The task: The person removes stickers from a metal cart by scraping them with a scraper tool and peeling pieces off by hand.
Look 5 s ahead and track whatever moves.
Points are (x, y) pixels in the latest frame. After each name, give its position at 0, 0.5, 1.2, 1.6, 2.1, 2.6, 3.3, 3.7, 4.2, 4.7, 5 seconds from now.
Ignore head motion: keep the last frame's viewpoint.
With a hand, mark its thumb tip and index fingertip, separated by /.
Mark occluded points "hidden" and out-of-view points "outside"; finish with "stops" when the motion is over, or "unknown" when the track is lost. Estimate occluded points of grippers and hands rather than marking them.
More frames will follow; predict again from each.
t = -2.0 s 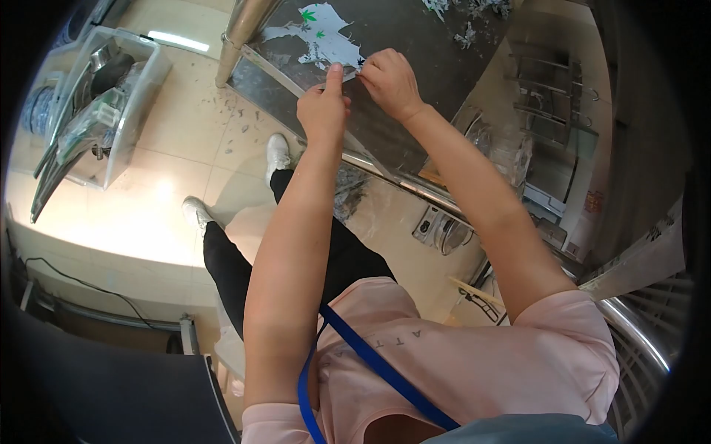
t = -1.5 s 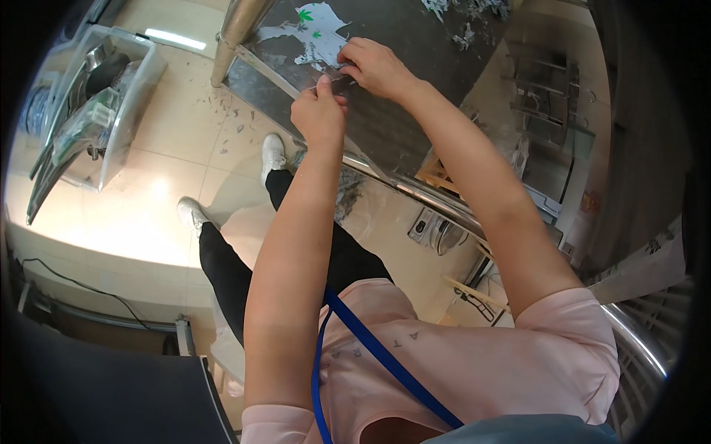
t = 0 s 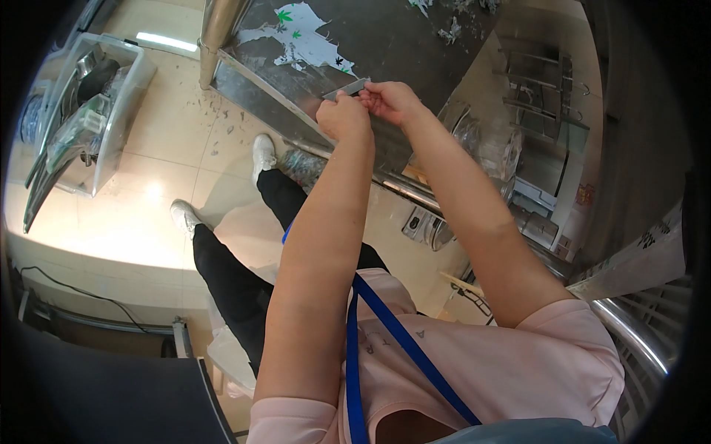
flat metal scraper blade: (345, 90) (341, 87) (336, 84) (336, 80) (336, 77) (337, 74) (332, 91) (318, 97) stops
left hand: (341, 92)/(348, 97) (334, 92)/(344, 97) (331, 85)/(349, 87) (331, 85)/(347, 87) (331, 82)/(344, 83) (329, 82)/(339, 83) (321, 96)/(327, 99) (314, 97)/(319, 107) stops
right hand: (367, 83)/(362, 87) (361, 78)/(357, 82) (356, 68)/(354, 76) (353, 66)/(352, 73) (353, 62)/(352, 70) (352, 62)/(353, 68) (359, 71)/(357, 85) (343, 61)/(343, 68) (356, 42)/(356, 62) (339, 54)/(338, 60) (345, 25)/(347, 46)

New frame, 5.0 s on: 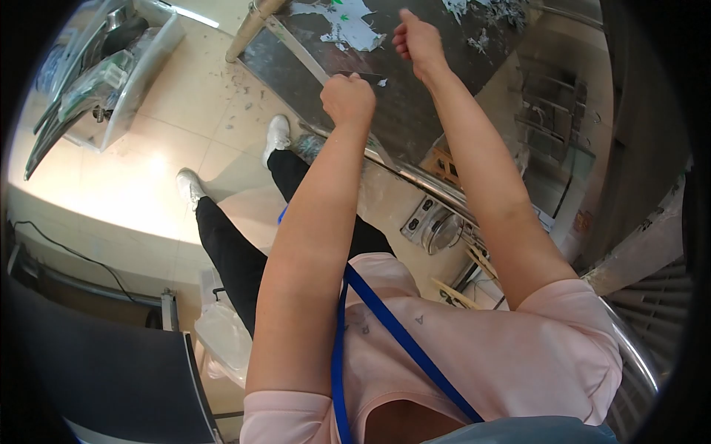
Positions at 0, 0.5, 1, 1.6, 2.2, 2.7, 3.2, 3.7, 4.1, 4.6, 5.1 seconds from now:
flat metal scraper blade: (358, 77) (358, 77) (356, 77) (357, 77) (362, 77) (365, 68) (364, 65) (361, 65) (365, 62) (355, 57) (359, 53)
small white sticker scrap: (382, 82) (382, 82) (382, 82) (382, 82) (382, 82) (382, 82) (386, 63) (421, 29) stops
crumpled gray-white sticker scrap: hidden hidden hidden (375, 26) (454, 10) (445, 29) (426, 12) stops
left hand: (352, 75)/(353, 86) (356, 77)/(356, 86) (352, 75)/(354, 87) (352, 76)/(353, 86) (354, 77)/(354, 89) (359, 71)/(366, 84) (361, 67)/(366, 75) (360, 64)/(364, 74) (358, 63)/(364, 72) (342, 60)/(345, 72) (348, 53)/(345, 66)
right hand: (394, 17)/(392, 37) (377, 39)/(376, 46) (371, 44)/(377, 54) (374, 26)/(378, 28) (453, 14)/(457, 18) (452, 27)/(447, 32) (405, 44)/(407, 51) (435, 37)/(439, 29) (397, 47)/(398, 58) (377, 52)/(375, 54) (375, 49)/(372, 53)

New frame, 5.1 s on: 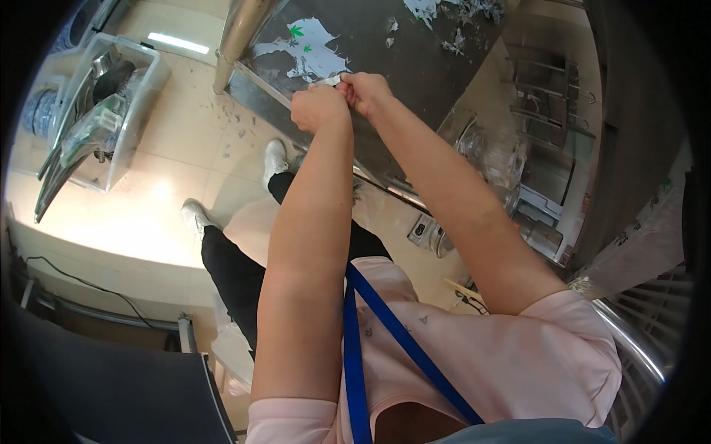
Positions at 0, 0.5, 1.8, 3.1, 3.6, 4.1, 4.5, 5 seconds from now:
flat metal scraper blade: (327, 82) (327, 81) (318, 80) (308, 78) (310, 60) (306, 65) (311, 96) (325, 103)
left hand: (314, 86)/(314, 98) (315, 80)/(312, 94) (305, 83)/(303, 94) (293, 79)/(290, 88) (295, 64)/(294, 75) (301, 61)/(302, 72) (298, 92)/(297, 102) (313, 101)/(317, 109)
right hand: (344, 74)/(341, 78) (343, 75)/(342, 79) (335, 73)/(332, 77) (328, 78)/(325, 77) (328, 56)/(327, 59) (343, 46)/(336, 59) (350, 59)/(349, 56) (332, 83)/(333, 87)

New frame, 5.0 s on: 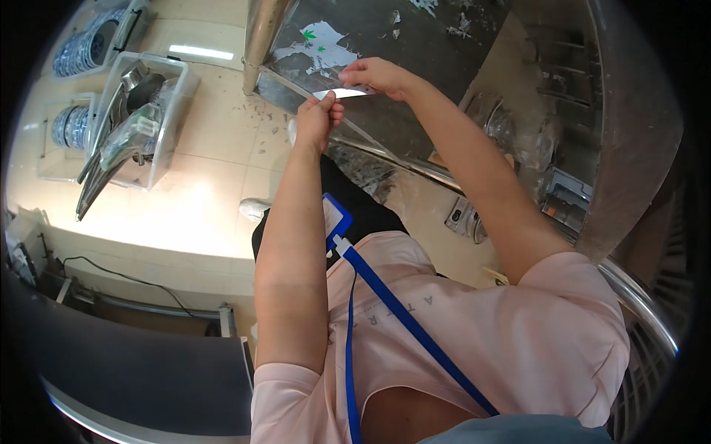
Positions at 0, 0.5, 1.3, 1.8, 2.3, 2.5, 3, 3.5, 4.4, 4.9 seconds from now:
flat metal scraper blade: (341, 93) (331, 89) (341, 79) (340, 73) (335, 75) (335, 72) (336, 69) (357, 74) (346, 73) (311, 65)
left hand: (331, 92)/(335, 99) (323, 88)/(326, 96) (331, 80)/(335, 88) (329, 75)/(331, 86) (323, 75)/(324, 84) (324, 73)/(325, 83) (324, 71)/(327, 82) (344, 78)/(350, 88) (339, 77)/(351, 82) (316, 71)/(332, 80)
right hand: (345, 75)/(347, 79) (401, 30)/(411, 21) (360, 72)/(359, 74) (356, 66)/(355, 68) (353, 71)/(352, 71) (353, 68)/(352, 69) (353, 64)/(351, 67) (372, 67)/(372, 70) (360, 55)/(362, 61) (304, 35)/(308, 42)

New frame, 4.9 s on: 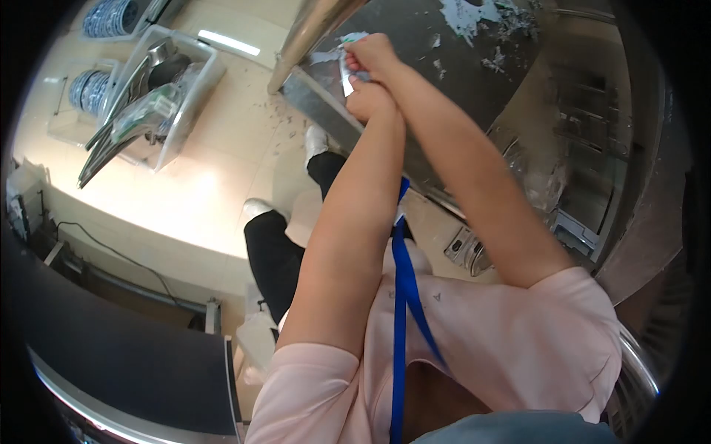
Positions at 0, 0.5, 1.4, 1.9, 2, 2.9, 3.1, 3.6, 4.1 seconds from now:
flat metal scraper blade: (345, 75) (370, 107) (368, 99) (370, 98) (371, 99) (345, 92) (344, 96) (347, 94) (352, 88)
left hand: (349, 83)/(363, 95) (366, 99)/(370, 110) (363, 99)/(371, 108) (361, 100)/(369, 108) (360, 99)/(368, 107) (344, 86)/(348, 96) (341, 86)/(345, 96) (335, 85)/(337, 95) (335, 84)/(341, 97)
right hand: (343, 44)/(347, 52) (394, 67)/(394, 77) (387, 94)/(383, 90) (448, 55)/(456, 55) (443, 65)/(453, 66) (364, 95)/(362, 96) (364, 95)/(363, 99) (361, 94)/(360, 96) (362, 91)/(362, 91)

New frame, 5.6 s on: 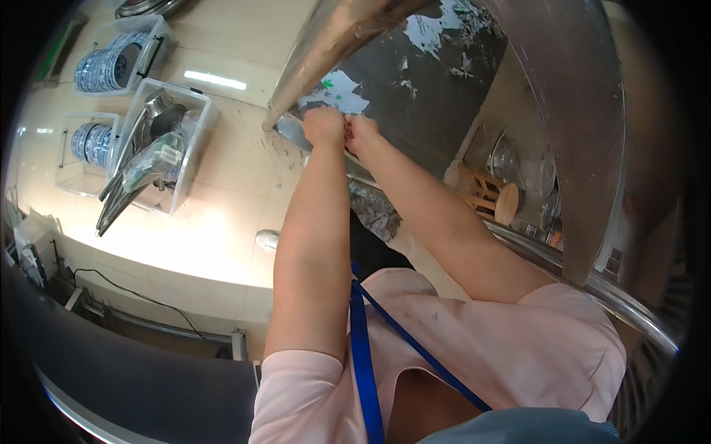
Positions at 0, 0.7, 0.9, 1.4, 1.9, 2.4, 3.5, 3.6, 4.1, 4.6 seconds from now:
flat metal scraper blade: hidden hidden hidden hidden hidden hidden (340, 125) (343, 123) (350, 132) (351, 136)
left hand: (326, 108)/(328, 119) (327, 113)/(329, 123) (326, 116)/(325, 127) (328, 113)/(327, 119) (331, 113)/(331, 117) (335, 111)/(330, 115) (337, 121)/(344, 127) (336, 119)/(342, 124) (345, 125)/(349, 136) (345, 128)/(351, 139)
right hand: (347, 115)/(347, 117) (347, 120)/(349, 120) (346, 122)/(347, 121) (346, 119)/(347, 115) (343, 120)/(342, 116) (345, 119)/(347, 117) (354, 120)/(353, 126) (354, 115)/(351, 123) (356, 122)/(355, 120) (369, 93)/(376, 89)

